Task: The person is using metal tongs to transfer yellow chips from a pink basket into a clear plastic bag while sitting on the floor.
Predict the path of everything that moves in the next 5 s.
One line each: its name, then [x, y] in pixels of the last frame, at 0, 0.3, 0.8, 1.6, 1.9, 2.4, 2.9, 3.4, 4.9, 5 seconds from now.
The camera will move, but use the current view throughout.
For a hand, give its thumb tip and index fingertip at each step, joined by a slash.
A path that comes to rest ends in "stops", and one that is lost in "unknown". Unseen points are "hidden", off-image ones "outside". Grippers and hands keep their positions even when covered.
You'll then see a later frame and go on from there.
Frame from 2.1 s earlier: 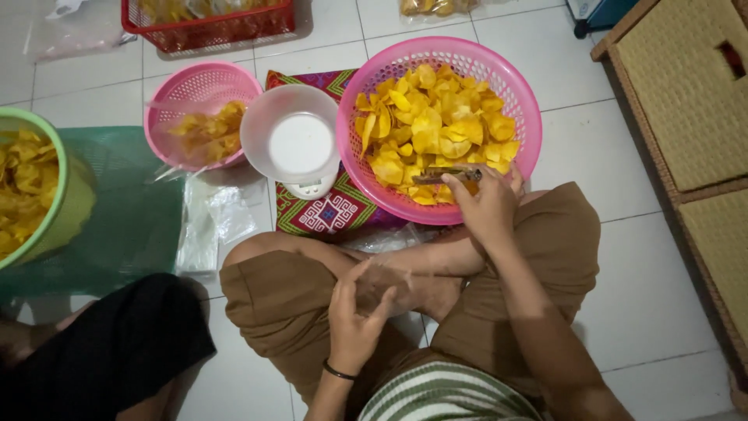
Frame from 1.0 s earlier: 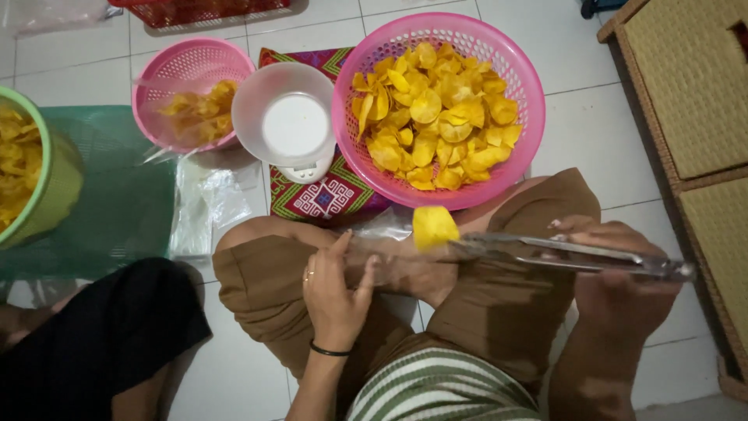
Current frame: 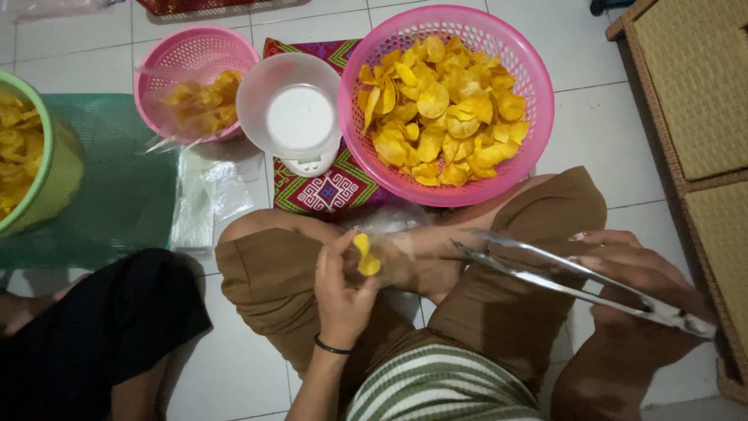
metal tongs: [584, 282] [604, 258] [537, 189] [428, 154] [427, 144] [448, 147] [569, 16] [587, 18] [561, 39] [560, 40]
clear plastic bag: [376, 255] [256, 112] [249, 47] [351, 68] [360, 65] [370, 76] [367, 48] [389, 64] [395, 79] [395, 76]
round yellow chip: [367, 255] [270, 140] [270, 74] [348, 100] [357, 99] [367, 107] [361, 81] hidden hidden hidden
left hand: [379, 275]/[355, 232] [343, 185]/[306, 155] [292, 48]/[256, 25] [375, 80]/[352, 52] [379, 78]/[358, 53] [392, 91]/[363, 74] [386, 68]/[369, 38] [402, 82]/[380, 53] stops
right hand: [590, 300]/[599, 277] [603, 279]/[612, 242] [529, 203]/[549, 175] [421, 162]/[425, 144] [424, 155]/[429, 139] [444, 152]/[445, 144] [580, 29]/[593, 2] [617, 17]/[614, 12] [577, 46]/[582, 29] [576, 42]/[574, 31]

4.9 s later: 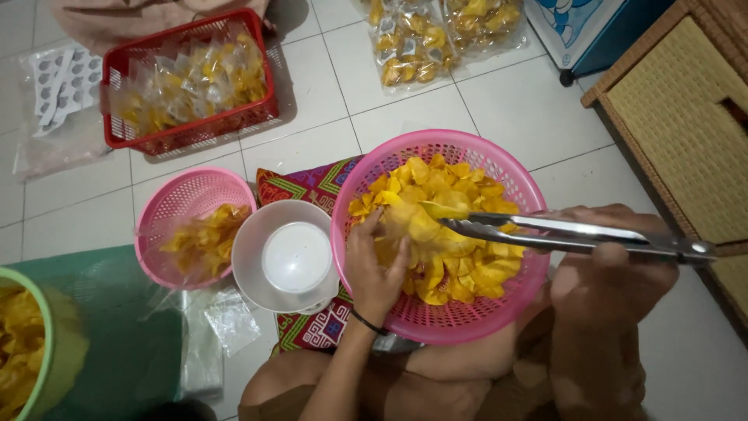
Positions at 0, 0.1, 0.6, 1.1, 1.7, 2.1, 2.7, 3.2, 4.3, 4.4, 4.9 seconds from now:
metal tongs: [579, 236] [577, 231] [575, 227] [580, 228] [594, 231] [559, 263] [559, 285] [463, 191] [470, 180] [479, 177] [469, 173]
clear plastic bag: [400, 234] [400, 232] [403, 236] [402, 235] [402, 233] [397, 225] [399, 225] [342, 211] [338, 225] stops
left hand: [406, 240]/[379, 213] [405, 240]/[378, 212] [407, 239]/[378, 212] [406, 239]/[377, 209] [405, 239]/[375, 207] [407, 239]/[373, 207] [406, 244]/[375, 207] [375, 227]/[341, 209] [373, 224]/[334, 210] stops
right hand: [600, 251]/[599, 223] [596, 239]/[588, 220] [589, 228]/[595, 215] [591, 232]/[588, 212] [629, 230]/[618, 213] [641, 320]/[578, 286] [552, 333]/[543, 296] [448, 200]/[454, 185] [463, 186]/[477, 166] [472, 175]/[480, 164] [463, 174]/[478, 166]

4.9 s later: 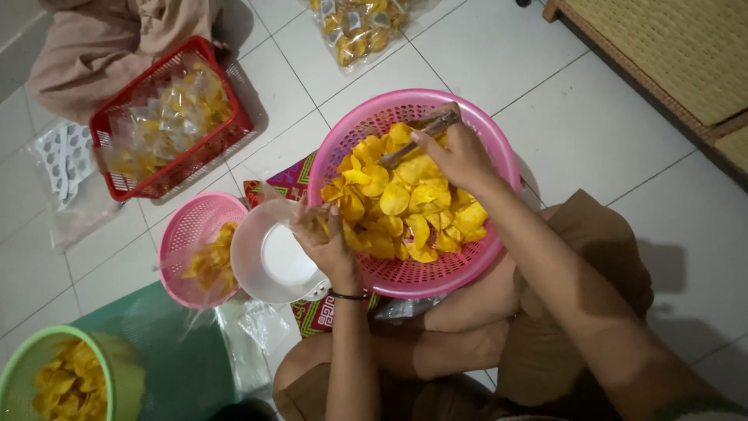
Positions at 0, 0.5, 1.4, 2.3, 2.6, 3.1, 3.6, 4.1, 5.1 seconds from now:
metal tongs: [421, 133] [428, 141] [405, 175] [437, 134] [422, 146] [423, 145] [417, 147] [425, 137] [464, 125]
clear plastic bag: [304, 215] [307, 217] [306, 217] [310, 216] [339, 197] [340, 197] [339, 200] [340, 200] [366, 199]
left hand: [335, 205]/[299, 199] [336, 206]/[301, 199] [335, 206]/[299, 198] [338, 209]/[306, 194] [361, 209]/[339, 199] [365, 209]/[337, 188] [362, 206]/[331, 189] [363, 208]/[336, 191] [382, 213]/[352, 189]
right hand: [414, 136]/[429, 124] [430, 130]/[435, 124] [391, 187]/[398, 158] [433, 129]/[434, 117] [416, 149]/[415, 134] [414, 148]/[412, 135] [411, 153]/[412, 136] [423, 136]/[423, 121] [493, 124]/[478, 97]

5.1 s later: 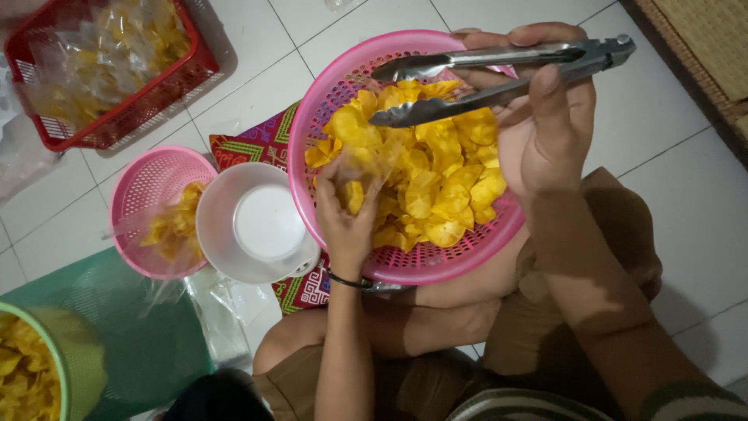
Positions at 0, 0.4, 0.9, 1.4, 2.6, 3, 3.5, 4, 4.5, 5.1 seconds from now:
metal tongs: [503, 78] [459, 145] [514, 93] [438, 95] [448, 82] [420, 104] [406, 124] [430, 93] [471, 59] [458, 70]
clear plastic bag: [362, 166] [363, 166] [356, 159] [305, 168] [306, 163] [306, 163] [306, 164] [307, 166] [358, 156] [367, 155]
left hand: [381, 182]/[347, 154] [377, 182]/[341, 155] [369, 181]/[336, 159] [347, 180]/[305, 164] [344, 179]/[306, 161] [343, 179]/[306, 160] [341, 178]/[299, 162] [345, 180]/[307, 160] [373, 180]/[335, 157] [378, 181]/[340, 154]
right hand: [546, 78]/[525, 38] [435, 183]/[456, 118] [512, 117]/[544, 61] [428, 94]/[432, 71] [449, 79]/[457, 59] [421, 102]/[422, 82] [399, 138]/[397, 116] [440, 83]/[441, 77] [514, 49]/[496, 43] [502, 57]/[490, 44]

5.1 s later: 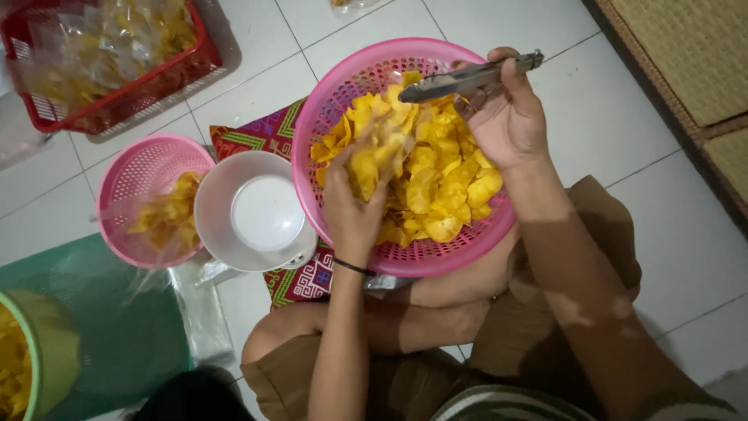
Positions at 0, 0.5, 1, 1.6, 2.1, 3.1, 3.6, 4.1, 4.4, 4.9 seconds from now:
metal tongs: [470, 77] [467, 83] [477, 78] [425, 116] [416, 125] [418, 128] [427, 119] [413, 140] [407, 139] [407, 144]
clear plastic bag: [376, 152] [375, 153] [364, 146] [324, 154] stops
left hand: [385, 178]/[350, 150] [386, 179]/[351, 152] [377, 176]/[342, 154] [360, 173]/[324, 160] stops
right hand: [511, 68]/[501, 55] [508, 71]/[494, 61] [523, 64]/[505, 59] [413, 129]/[421, 104] [406, 134]/[410, 111] [406, 145]/[407, 117] [415, 130]/[419, 104] [402, 156]/[395, 129] stops

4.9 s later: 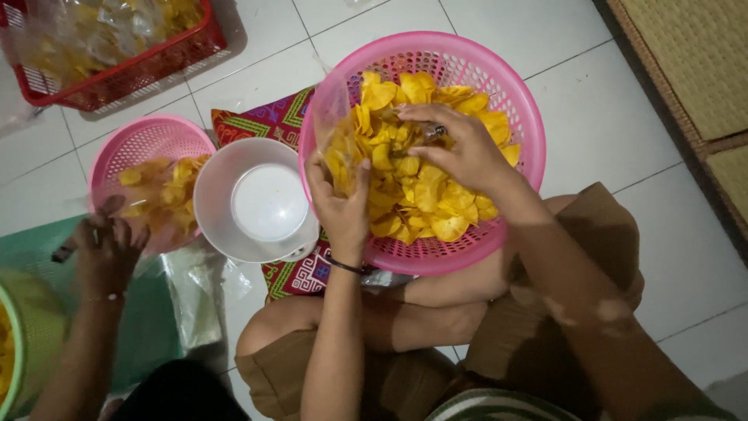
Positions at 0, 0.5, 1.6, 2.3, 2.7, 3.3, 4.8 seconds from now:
metal tongs: [418, 134] [417, 132] [457, 96] [419, 135] stops
right hand: [409, 152]/[401, 119] [411, 154]/[399, 116] [450, 103]/[455, 82] [409, 151]/[405, 123] [410, 146]/[406, 116] [412, 148]/[410, 111] [412, 145]/[423, 107]

